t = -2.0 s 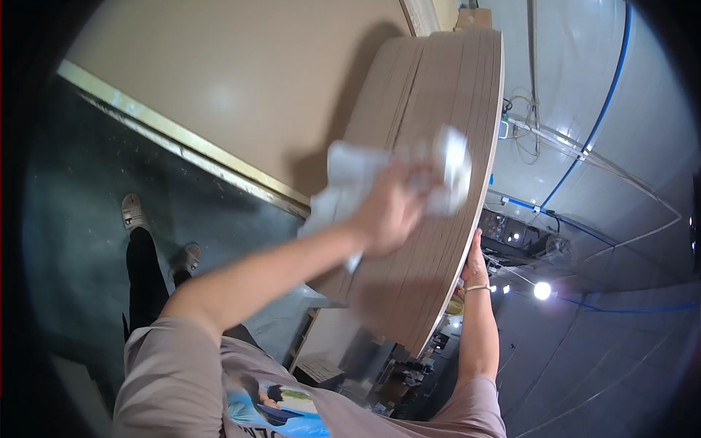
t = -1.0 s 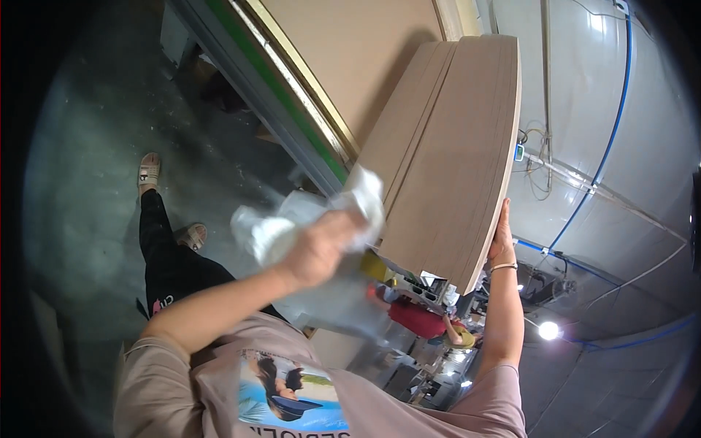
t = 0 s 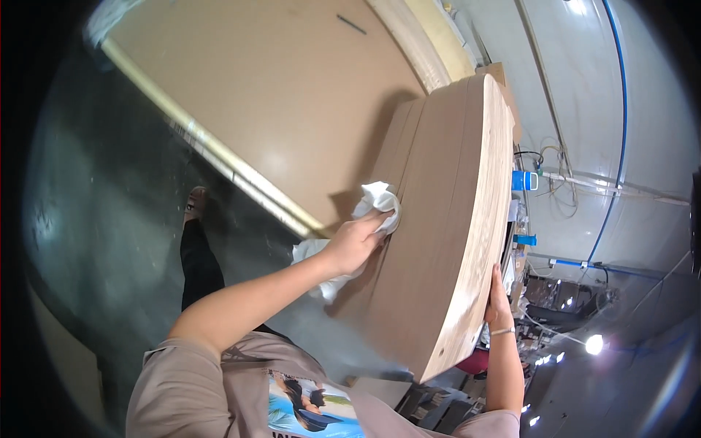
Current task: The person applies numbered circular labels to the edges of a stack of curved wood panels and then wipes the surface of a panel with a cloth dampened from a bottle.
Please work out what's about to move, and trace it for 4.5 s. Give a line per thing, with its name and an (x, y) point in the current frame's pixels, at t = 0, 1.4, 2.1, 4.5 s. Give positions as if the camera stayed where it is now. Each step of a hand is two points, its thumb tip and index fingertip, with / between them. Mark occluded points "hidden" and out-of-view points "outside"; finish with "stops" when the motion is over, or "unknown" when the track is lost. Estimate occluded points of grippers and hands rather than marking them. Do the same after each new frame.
white wiping cloth: (361, 224) (331, 172) (341, 159) (296, 16)
left hand: (380, 234)/(389, 210) (323, 162)/(338, 157) (337, 141)/(349, 140) unknown
right hand: (497, 263)/(477, 263) (514, 201)/(496, 221) (506, 218)/(498, 233) (481, 378)/(477, 371)

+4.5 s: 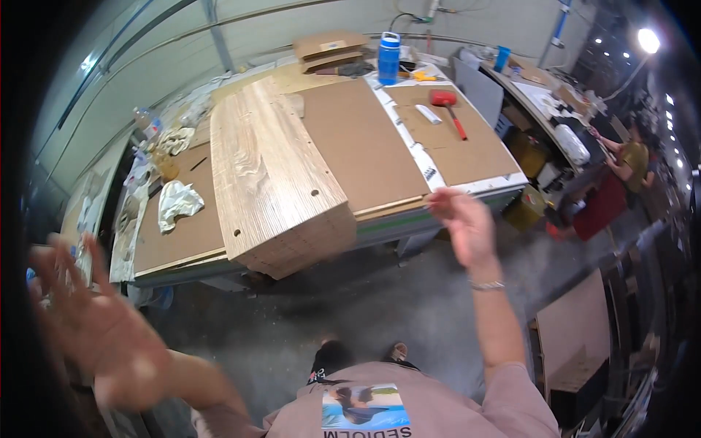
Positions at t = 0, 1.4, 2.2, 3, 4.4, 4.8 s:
stack of curved wood panels: (279, 181) (238, 196) (233, 188) (239, 184) (242, 201) (242, 201)
sheet of numbered labels: (428, 114) (428, 114) (428, 114) (428, 114) (313, 247) (361, 286)
left hand: (100, 350)/(73, 266) (180, 212)/(192, 223) (195, 178)/(200, 194) (203, 182)/(207, 198) (342, 205)/(320, 194) (356, 267)/(350, 253)
right hand: (452, 205)/(436, 205) (298, 170)/(305, 172) (290, 137)/(298, 135) (287, 120)/(284, 115) (323, 199)/(317, 198) (373, 234)/(346, 214)

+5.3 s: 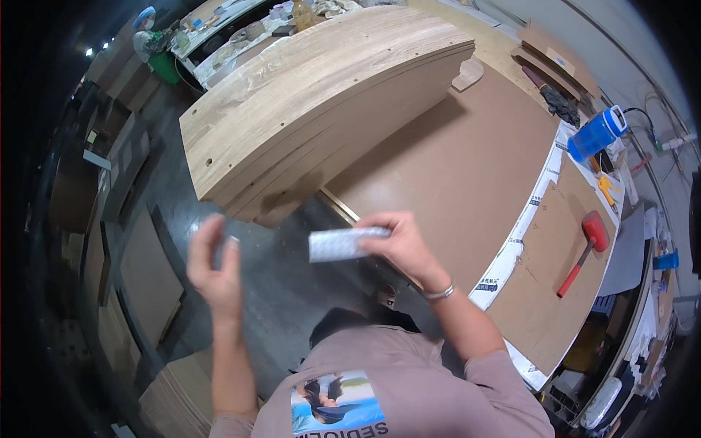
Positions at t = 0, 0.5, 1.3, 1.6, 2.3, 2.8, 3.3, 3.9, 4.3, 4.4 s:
sheet of numbered labels: (343, 244) (448, 71) (391, 144) (311, 269) (322, 270) (309, 268) (311, 280) (292, 297) stops
left hand: (239, 242)/(218, 216) (232, 209)/(192, 173) (212, 237)/(185, 217) (302, 260)/(290, 241) (305, 266)/(299, 256) (289, 270)/(282, 261) (294, 280)/(290, 273) (284, 276)/(279, 269) stops
right hand: (363, 242)/(357, 229) (466, 70)/(460, 62) (416, 126)/(409, 118) (325, 248)/(316, 241) (332, 258)/(330, 247) (328, 260)/(325, 245) (341, 250)/(324, 260) (327, 271)/(314, 267) (314, 293)/(305, 286) (312, 290)/(305, 282)

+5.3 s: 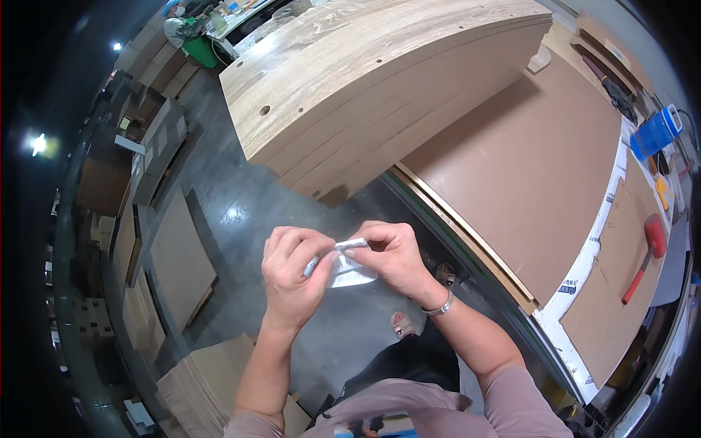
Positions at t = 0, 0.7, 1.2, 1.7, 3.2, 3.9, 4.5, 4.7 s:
sheet of numbered labels: (347, 264) (338, 242) (336, 240) (341, 244) (326, 188) (343, 213) (352, 242) (344, 234)
round numbered label: hidden hidden hidden (330, 219) (270, 150) (267, 140) stops
round numbered label: hidden hidden hidden hidden hidden hidden (340, 211) (321, 199)
left hand: (332, 256)/(330, 245) (323, 229)/(321, 220) (320, 228)/(316, 220) (324, 228)/(322, 223) (265, 161)/(261, 162) (307, 203)/(302, 187) (334, 222)/(333, 220) (311, 204)/(311, 206)
right hand: (349, 252)/(346, 249) (340, 228)/(333, 223) (343, 222)/(336, 217) (342, 222)/(339, 224) (327, 161)/(334, 164) (352, 181)/(351, 181) (347, 212)/(342, 215) (352, 200)/(346, 213)

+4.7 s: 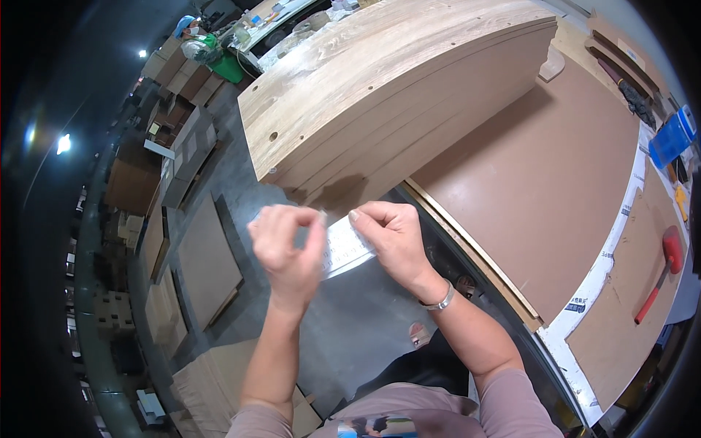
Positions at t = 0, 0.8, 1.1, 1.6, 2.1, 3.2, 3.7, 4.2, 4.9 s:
sheet of numbered labels: (345, 246) (347, 263) (346, 261) (354, 258) (359, 257) (347, 244) (346, 247) (347, 252) (362, 259)
round numbered label: (322, 215) (279, 172) (274, 166) stops
round numbered label: hidden hidden hidden hidden hidden (291, 183) (281, 171) stops
left hand: (316, 219)/(314, 221) (283, 176)/(280, 184) (280, 186)/(276, 194) (340, 250)/(335, 243) (342, 244)/(338, 226) (295, 193)/(291, 197) (286, 179)/(281, 187) (276, 181)/(264, 191) (336, 252)/(336, 242)
right hand: (352, 216)/(349, 227) (366, 228)/(362, 239) (367, 227)/(363, 239) (358, 237)/(356, 239) (369, 247)/(364, 242) (363, 237)/(363, 232) (361, 239)/(362, 234) (362, 242)/(365, 239) (375, 254)/(372, 212)

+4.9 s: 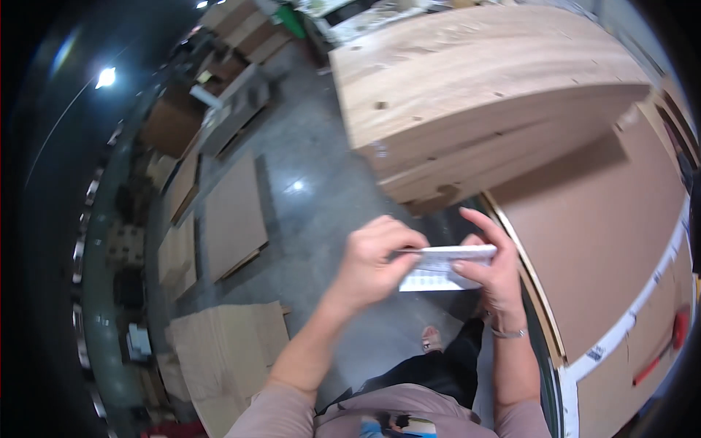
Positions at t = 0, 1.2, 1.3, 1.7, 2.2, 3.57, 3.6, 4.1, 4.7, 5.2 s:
sheet of numbered labels: (440, 268) (446, 294) (452, 295) (451, 299) (444, 297) (434, 269) (433, 268) (439, 269) (429, 256) (428, 261)
round numbered label: hidden hidden hidden hidden hidden (382, 166) (381, 166) (371, 164) (384, 153) (387, 150)
left hand: (415, 255)/(419, 245) (432, 287)/(433, 263) (433, 284)/(436, 263) (432, 285)/(434, 271) (430, 270)/(431, 264) (381, 176)/(377, 180) (381, 175)/(377, 179) (372, 171)/(369, 178) (385, 163)/(381, 163) (387, 157)/(382, 159)
right hand: (454, 266)/(458, 221) (460, 282)/(459, 282) (461, 283)/(460, 280) (472, 283)/(470, 283) (463, 282)/(460, 277) (453, 254)/(453, 253) (453, 254)/(452, 253) (459, 254)/(455, 252) (441, 240)/(441, 239) (438, 244)/(438, 244)

